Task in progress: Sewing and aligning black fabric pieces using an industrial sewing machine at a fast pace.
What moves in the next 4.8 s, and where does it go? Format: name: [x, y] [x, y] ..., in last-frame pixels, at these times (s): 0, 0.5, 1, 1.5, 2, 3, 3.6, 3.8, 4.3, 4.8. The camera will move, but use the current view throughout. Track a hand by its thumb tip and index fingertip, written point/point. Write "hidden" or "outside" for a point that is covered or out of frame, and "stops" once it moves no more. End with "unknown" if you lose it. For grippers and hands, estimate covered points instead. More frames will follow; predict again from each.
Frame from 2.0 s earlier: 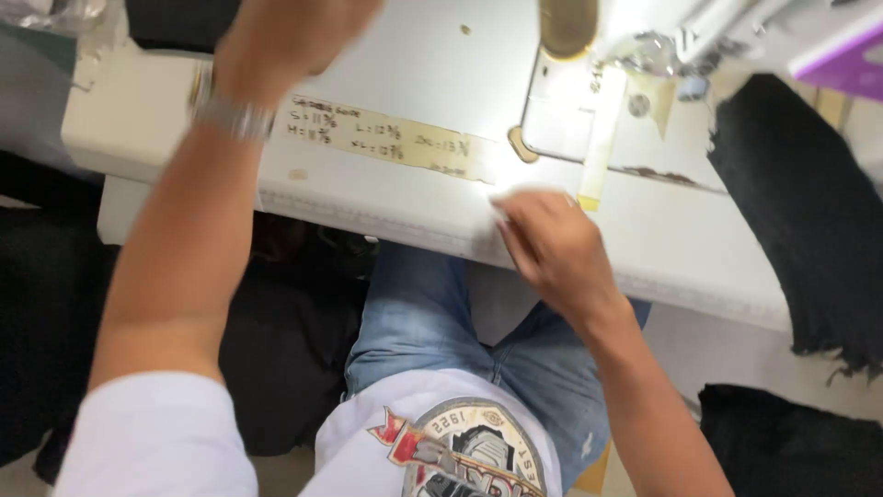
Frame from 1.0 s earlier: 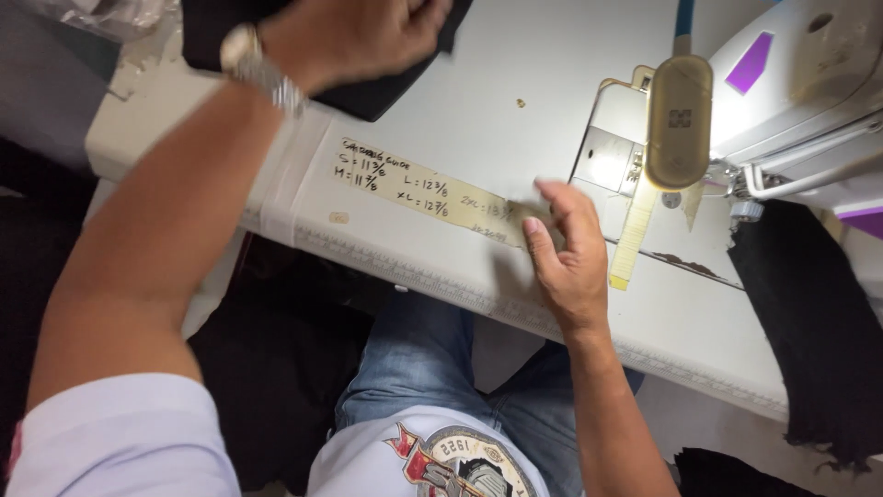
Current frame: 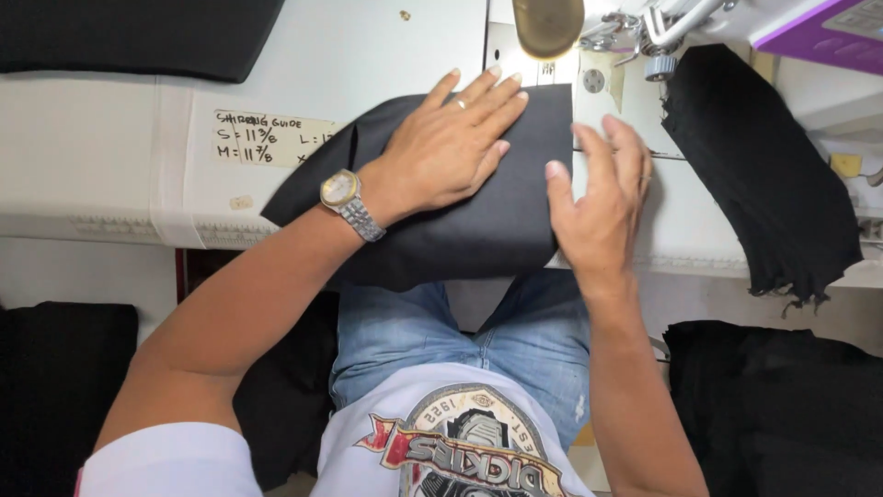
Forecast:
large black fabric panel: [455, 207] [450, 179] [399, 167] [393, 146] [406, 164] [383, 175] [399, 196] [415, 189] [424, 199] [433, 195]
black ribbed fabric strip: hidden hidden hidden [759, 146] [844, 186] [508, 192] [509, 206] [516, 200] [521, 211] [528, 204]
left hand: [508, 147]/[525, 96] [415, 108]/[404, 41] [230, 14]/outside [470, 187]/[477, 173] [560, 257]/[570, 230] [530, 92]/[497, 100] [522, 128]/[512, 122] [548, 133]/[555, 126] [542, 110]/[500, 124] [542, 112]/[500, 130]
right hand: [558, 167]/[577, 130] [542, 198]/[551, 163] [498, 286]/[500, 309] [724, 146]/[732, 147] [857, 216]/[851, 212] [505, 283]/[503, 279] [503, 304]/[513, 308] [504, 283]/[507, 292] [525, 283]/[526, 300] [536, 285]/[538, 304]

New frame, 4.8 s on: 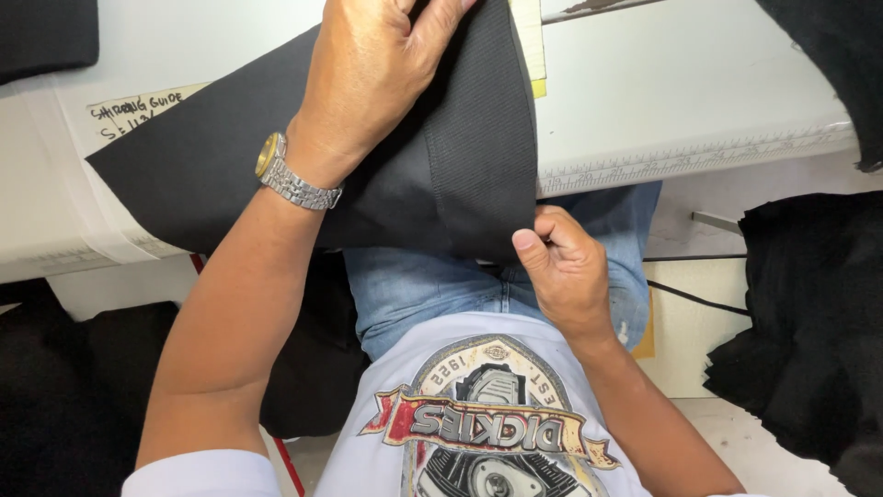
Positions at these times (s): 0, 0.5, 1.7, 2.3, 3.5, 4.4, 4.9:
large black fabric panel: [338, 159] [338, 155] [278, 119] [238, 129] [307, 148] [306, 150] [304, 138]
black ribbed fabric strip: [483, 131] [484, 133] [443, 135] [439, 121] [473, 127] [471, 136] [475, 96]
left hand: outside/[409, 34] outside/[417, 30] outside [439, 9]/outside [469, 249]/[468, 246] [476, 265]/[473, 251] unknown
right hand: [519, 231]/[530, 252] [523, 241]/[539, 270] [466, 230]/[460, 202] [476, 219]/[488, 185] [507, 236]/[494, 214] [495, 251]/[483, 225] [506, 224]/[507, 212]

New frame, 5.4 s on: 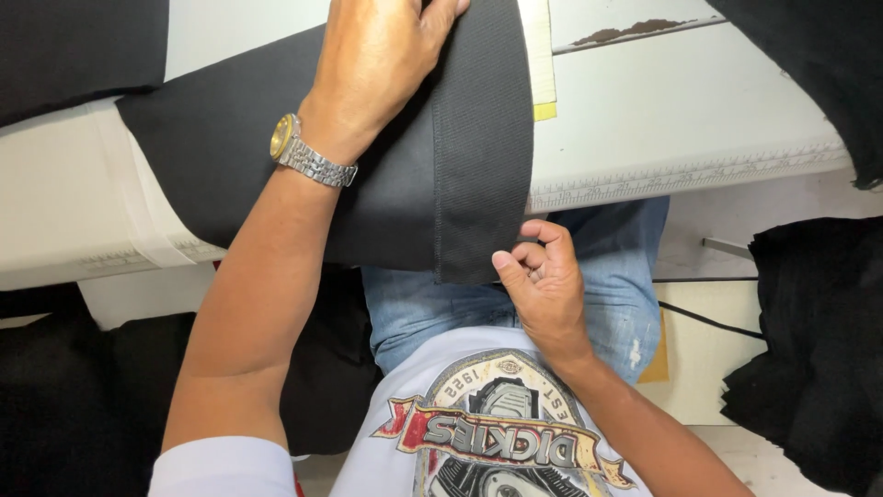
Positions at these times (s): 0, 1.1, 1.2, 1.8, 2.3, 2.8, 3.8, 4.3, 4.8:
large black fabric panel: [338, 152] [354, 151] [357, 143] [345, 141] [328, 159] [324, 154] [327, 159] [330, 162] [311, 159]
black ribbed fabric strip: [484, 131] [486, 137] [488, 135] [486, 116] [482, 140] [486, 134] [488, 149] [491, 151] [482, 137]
left hand: outside [428, 97]/[421, 102] [432, 99]/[424, 105] [473, 23]/[449, 43] [455, 90]/[458, 98] [472, 56]/[421, 79] [482, 42]/[471, 53] [478, 48]/[478, 41] [469, 26]/[480, 4]
right hand: [503, 257]/[523, 229] [515, 250]/[525, 236] [519, 243]/[530, 228] [518, 134]/[565, 67] [514, 250]/[553, 218] [495, 239]/[516, 258] [513, 243]/[512, 263] [513, 242]/[523, 265] [514, 230]/[516, 197]

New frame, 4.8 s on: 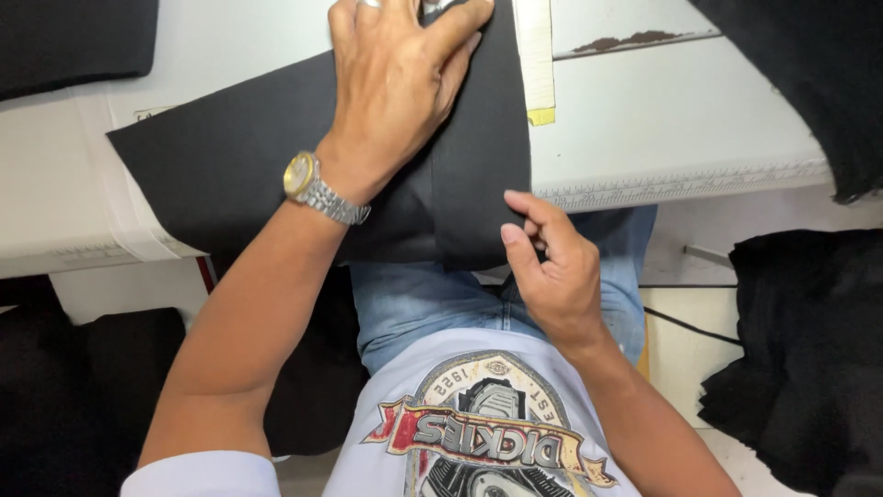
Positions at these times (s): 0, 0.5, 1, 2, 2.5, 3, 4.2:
large black fabric panel: [310, 152] [301, 135] [301, 132] [343, 151] [345, 138] [322, 135] [344, 130]
black ribbed fabric strip: [483, 138] [477, 117] [479, 115] [491, 149] [496, 140] [495, 142] [500, 147]
left hand: [476, 26]/[487, 5] outside outside [499, 271]/[492, 247] [492, 254]/[490, 254] [449, 123]/[437, 89] [457, 203]/[467, 203]
right hand: [511, 231]/[513, 199] [505, 206]/[505, 166] [506, 194]/[507, 155] [554, 233]/[525, 213] [517, 231]/[513, 224] [514, 237]/[524, 238] [511, 249]/[518, 273]

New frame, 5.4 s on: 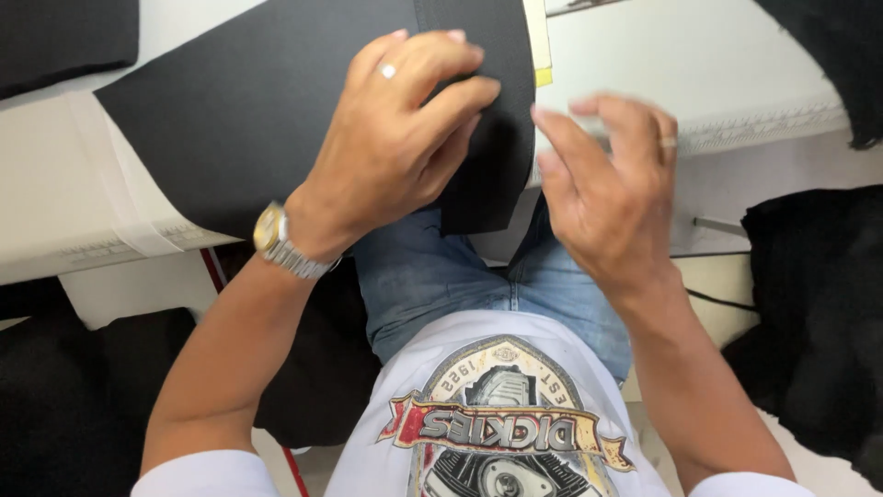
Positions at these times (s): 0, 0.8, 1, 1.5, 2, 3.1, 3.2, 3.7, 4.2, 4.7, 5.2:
large black fabric panel: [304, 110] [278, 83] [273, 76] [273, 77] [279, 81] [261, 35] [255, 19] outside outside outside outside
black ribbed fabric strip: [486, 97] [464, 49] [449, 47] [436, 19] [447, 32] outside outside outside outside outside [351, 18]
left hand: [468, 105]/[488, 95] [458, 92]/[496, 42] [445, 51]/outside [468, 148]/[464, 123] [468, 139]/[470, 149] [457, 111]/[477, 79] [451, 92]/[473, 60] outside outside outside outside
right hand: [549, 148]/[541, 122] [513, 126]/[503, 93] [509, 84]/[498, 52] [566, 136]/[557, 119] [531, 156]/[514, 148] [498, 141]/[492, 116] [493, 124]/[489, 97] [489, 30]/outside outside [490, 42]/outside [443, 250]/[430, 224]

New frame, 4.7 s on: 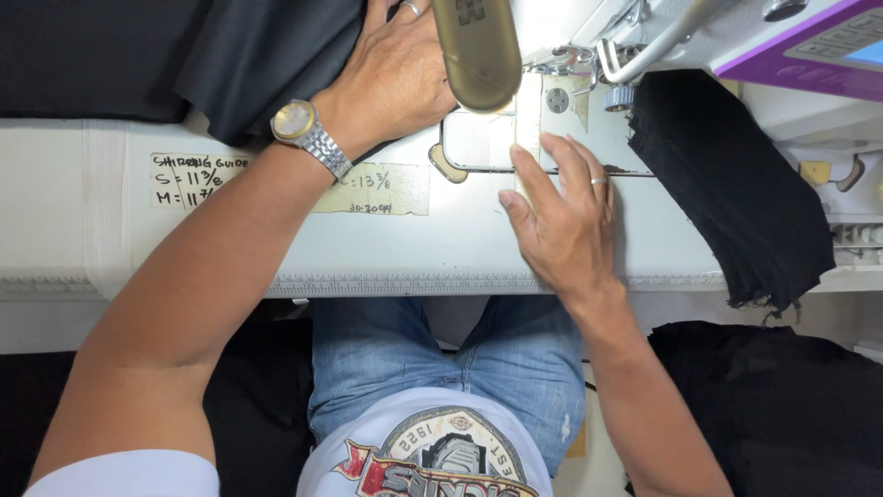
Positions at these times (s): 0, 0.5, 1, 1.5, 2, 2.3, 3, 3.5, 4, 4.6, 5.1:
large black fabric panel: [290, 55] [327, 103] [399, 256] [602, 205] [590, 197] [583, 197] [574, 197] [566, 192] [576, 178] [584, 188] [588, 187]
black ribbed fabric strip: [411, 101] [394, 141] [441, 150] [451, 222] [453, 209] [452, 213] [450, 209] [450, 209] [445, 186] [471, 192] [475, 191]
left hand: [475, 59]/[465, 68] [433, 50]/[416, 27] [435, 167]/[413, 180] [469, 176]/[473, 150] [484, 173]/[495, 135] [486, 171]/[497, 129] [484, 159]/[496, 115] [482, 153]/[490, 106] [439, 367]/[444, 338] [496, 223]/[509, 178] [496, 236]/[510, 195]
right hand: [505, 191]/[514, 153] [437, 340]/[425, 314] [490, 293]/[495, 314] [540, 183]/[533, 154] [520, 169]/[519, 127] [539, 114]/[547, 81] [542, 54]/[542, 48] [542, 58]/[545, 32] [612, 223]/[615, 201] [528, 179]/[546, 124] [524, 191]/[547, 137]

